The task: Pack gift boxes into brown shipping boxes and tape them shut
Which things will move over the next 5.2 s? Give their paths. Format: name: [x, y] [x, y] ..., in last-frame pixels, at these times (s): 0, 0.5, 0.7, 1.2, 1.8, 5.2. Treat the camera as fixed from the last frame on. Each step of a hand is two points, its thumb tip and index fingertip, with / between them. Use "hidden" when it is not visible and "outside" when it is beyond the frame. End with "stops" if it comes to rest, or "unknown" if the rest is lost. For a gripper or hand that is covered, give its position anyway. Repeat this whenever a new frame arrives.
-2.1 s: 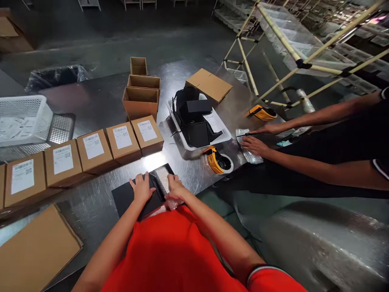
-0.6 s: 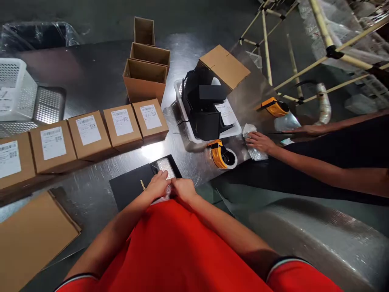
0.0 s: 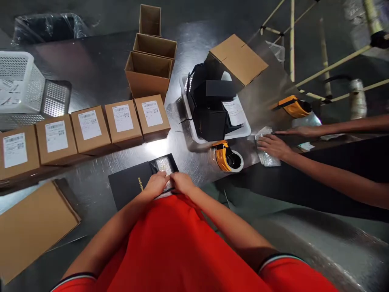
black gift box with gold logo: [144, 181] [148, 178] [142, 182] [158, 180] [155, 178] [92, 206]
left hand: [165, 184]/[168, 180] [138, 180]/[128, 171] [122, 187]/[119, 186] [164, 188]/[160, 175] [148, 178]/[138, 173] [144, 189]/[138, 180]
right hand: [172, 188]/[171, 184] [171, 174]/[175, 164] [168, 176]/[173, 170] [169, 172]/[165, 176] [168, 174]/[173, 163] unknown

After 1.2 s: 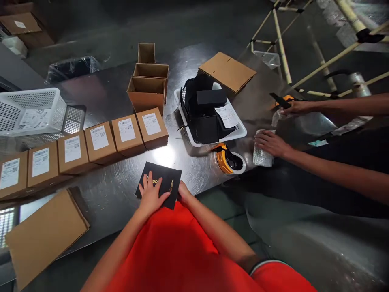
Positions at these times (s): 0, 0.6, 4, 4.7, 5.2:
black gift box with gold logo: [160, 185] [158, 184] [99, 207] stops
left hand: [165, 190]/[160, 179] [151, 183]/[142, 179] [146, 192]/[140, 185] [153, 205]/[144, 212] [135, 201]/[131, 197]
right hand: [170, 177]/[167, 181] [169, 179]/[174, 168] unknown

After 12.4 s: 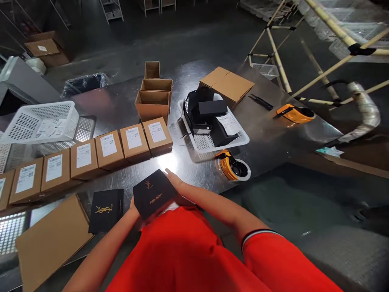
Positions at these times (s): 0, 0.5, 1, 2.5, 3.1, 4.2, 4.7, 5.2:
black gift box with gold logo: [106, 211] [106, 211] [106, 211] [106, 211] [106, 211] [107, 209] [144, 194] [139, 196]
black gift box with gold logo: [154, 195] [155, 195] [149, 183] [151, 181] [150, 181] [167, 180] [180, 173] [180, 172]
bubble-wrapped item: hidden hidden [152, 195] [155, 193] [153, 195] [167, 193] [181, 185] [182, 183]
right hand: [166, 174]/[167, 182] [163, 195]/[161, 194] [162, 197]/[157, 186] [170, 189]/[170, 189] [161, 191]/[160, 188] [175, 204]/[165, 189] [175, 193]/[172, 180] [147, 191]/[150, 186]

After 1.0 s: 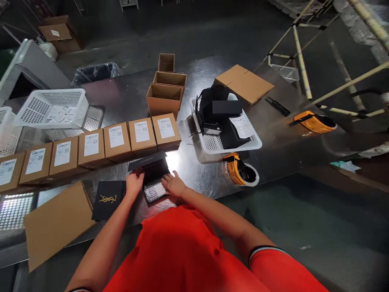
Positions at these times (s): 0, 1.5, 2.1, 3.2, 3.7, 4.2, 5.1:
black gift box with gold logo: [109, 200] [109, 200] [109, 200] [110, 199] [147, 188] [143, 190] [141, 197]
black gift box with gold logo: [153, 178] [155, 176] [154, 176] [171, 177] [186, 171] stops
bubble-wrapped item: [156, 191] [159, 189] [156, 191] [170, 190] [186, 183] stops
left hand: [143, 172]/[143, 171] [142, 185]/[143, 178] [146, 190]/[145, 182] [120, 198]/[100, 190] [154, 198]/[144, 177] [147, 200]/[141, 179] [135, 202]/[122, 197]
right hand: [165, 193]/[161, 182] [173, 186]/[174, 186] [165, 187]/[163, 184] [178, 201]/[168, 185] [179, 190]/[177, 177] [151, 186]/[154, 181] [152, 195]/[157, 196]

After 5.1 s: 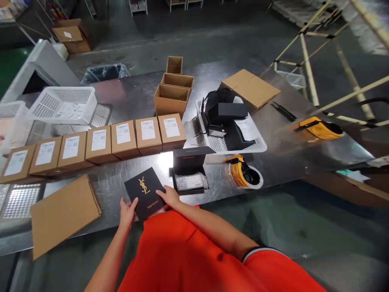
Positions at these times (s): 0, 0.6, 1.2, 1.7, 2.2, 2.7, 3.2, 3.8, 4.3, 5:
black gift box with gold logo: [145, 193] [136, 171] [135, 170] [135, 170] [134, 170] [134, 171] [136, 170] [139, 171] stops
left hand: [139, 198]/[127, 193] [128, 183]/[125, 177] [144, 193]/[143, 183] [149, 198]/[143, 183] [148, 199]/[142, 183] [140, 202]/[137, 188] [142, 203]/[140, 186] [153, 197]/[148, 179] [158, 194]/[151, 181] [160, 194]/[152, 181]
right hand: [156, 192]/[161, 194] [164, 180]/[164, 184] [157, 192]/[158, 194] [158, 192]/[158, 195] [154, 188]/[150, 185] [152, 188]/[146, 180] [157, 191]/[148, 182] [179, 197]/[178, 175] [192, 191]/[187, 175] [193, 190]/[186, 175]

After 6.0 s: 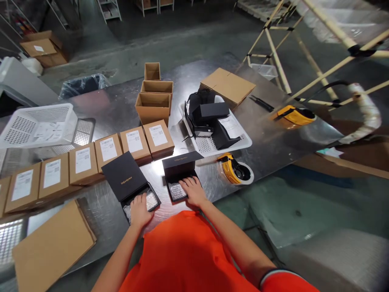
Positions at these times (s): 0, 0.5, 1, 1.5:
black gift box with gold logo: [131, 187] [147, 184] stops
bubble-wrapped item: [143, 204] [155, 207] stops
left hand: [154, 208]/[145, 194] [167, 213]/[162, 196] [168, 212]/[162, 193] [167, 214]/[163, 193]
right hand: [188, 197]/[180, 182] [188, 199]/[178, 185] [187, 201]/[178, 186] [173, 209]/[174, 187]

